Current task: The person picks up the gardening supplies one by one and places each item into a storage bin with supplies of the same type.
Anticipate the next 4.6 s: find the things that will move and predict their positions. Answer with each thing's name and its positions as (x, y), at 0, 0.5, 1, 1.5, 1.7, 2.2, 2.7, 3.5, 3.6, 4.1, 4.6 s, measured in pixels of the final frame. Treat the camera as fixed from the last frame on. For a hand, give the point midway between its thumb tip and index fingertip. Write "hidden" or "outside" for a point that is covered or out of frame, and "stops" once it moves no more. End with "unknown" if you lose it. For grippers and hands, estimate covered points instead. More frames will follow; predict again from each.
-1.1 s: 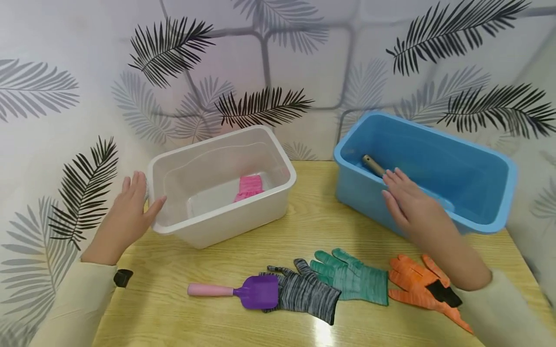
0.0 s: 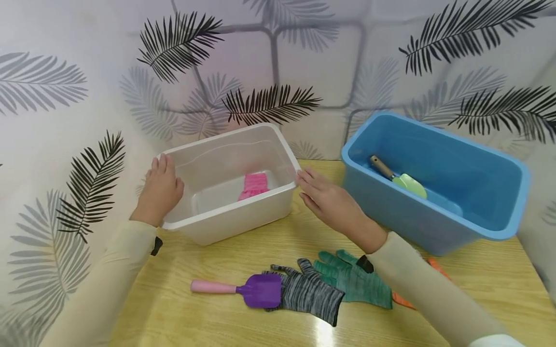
white plastic storage bin: (229, 184) (229, 184) (231, 184) (236, 182) (239, 182) (244, 182) (246, 183) (248, 186) (248, 186) (248, 187) (243, 187)
left hand: (184, 167) (181, 169) (182, 168) (190, 163) (193, 161) (199, 158) (203, 157) stops
right hand: (298, 188) (293, 188) (294, 190) (297, 197) (297, 200) (298, 207) (298, 214) (299, 219) (299, 220) stops

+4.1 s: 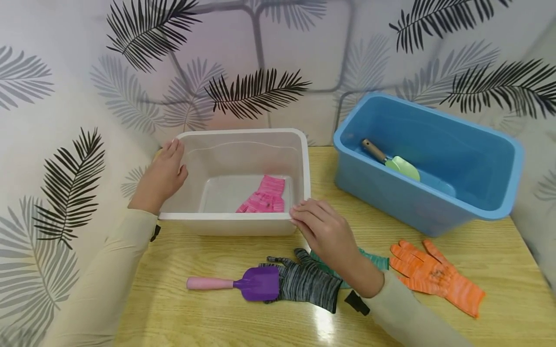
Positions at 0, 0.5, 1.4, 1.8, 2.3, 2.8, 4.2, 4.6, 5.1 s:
blue plastic storage bin: (426, 164) (426, 164) (426, 164) (426, 164) (426, 164) (425, 164) (418, 176) (415, 176) (408, 176)
left hand: (193, 156) (192, 153) (246, 162) (325, 186) (379, 186) (381, 178) (388, 204) (389, 208) (386, 211)
right hand: (291, 214) (294, 216) (406, 174) (472, 149) (478, 141) (473, 140) (449, 140) (443, 136) (431, 134)

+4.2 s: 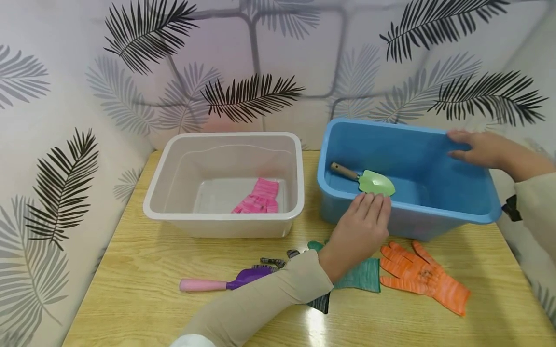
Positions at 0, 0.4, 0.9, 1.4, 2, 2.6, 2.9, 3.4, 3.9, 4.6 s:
blue plastic storage bin: (407, 178) (404, 179) (398, 178) (393, 177) stops
left hand: (379, 206) (380, 209) (377, 212) (376, 212) (373, 213) (373, 213) (373, 213) (364, 208) (262, 156) (172, 145)
right hand: (436, 145) (431, 141) (419, 140) (411, 137) unknown

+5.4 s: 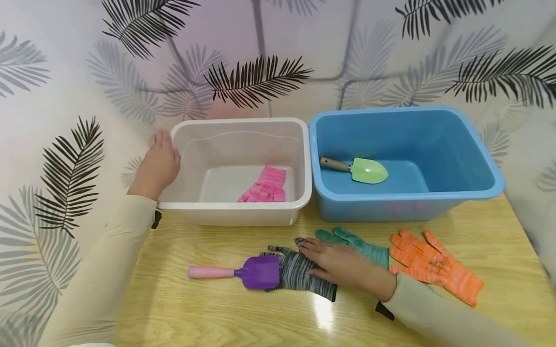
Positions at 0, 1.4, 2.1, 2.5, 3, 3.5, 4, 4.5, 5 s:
gray and black striped glove: (301, 271) (301, 271) (303, 273) (302, 273) (303, 272) (312, 267) (312, 267) (316, 260) (324, 257)
right hand: (303, 254) (325, 258) (324, 262) (326, 266) (328, 265) (337, 256) (339, 256) (344, 249) (348, 244)

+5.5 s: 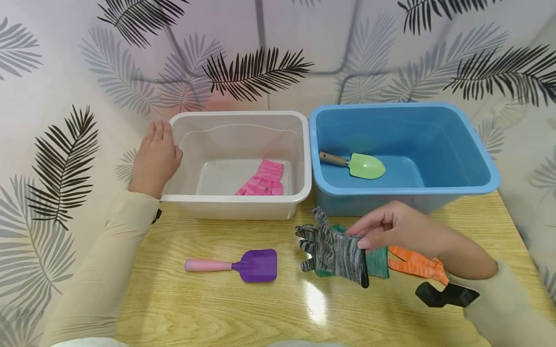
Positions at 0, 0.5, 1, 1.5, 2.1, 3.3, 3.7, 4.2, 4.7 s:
gray and black striped glove: (334, 250) (337, 214) (294, 147) (256, 124) (227, 140) (227, 169) (231, 171) (232, 172) (246, 173)
right hand: (351, 233) (363, 190) (310, 127) (263, 106) (232, 125) (235, 150) (240, 152) (239, 144) (238, 139)

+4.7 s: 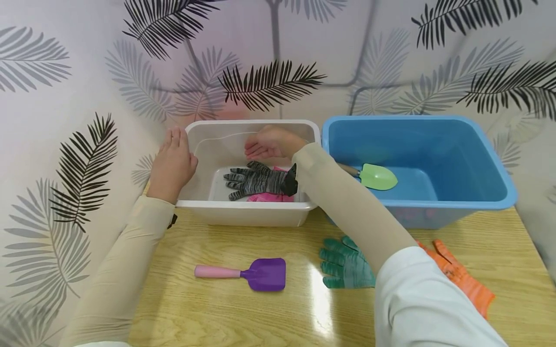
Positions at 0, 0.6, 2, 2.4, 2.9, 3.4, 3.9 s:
right hand: (250, 147) (238, 140) (335, 179) (370, 233) (381, 242) (383, 246) (378, 254)

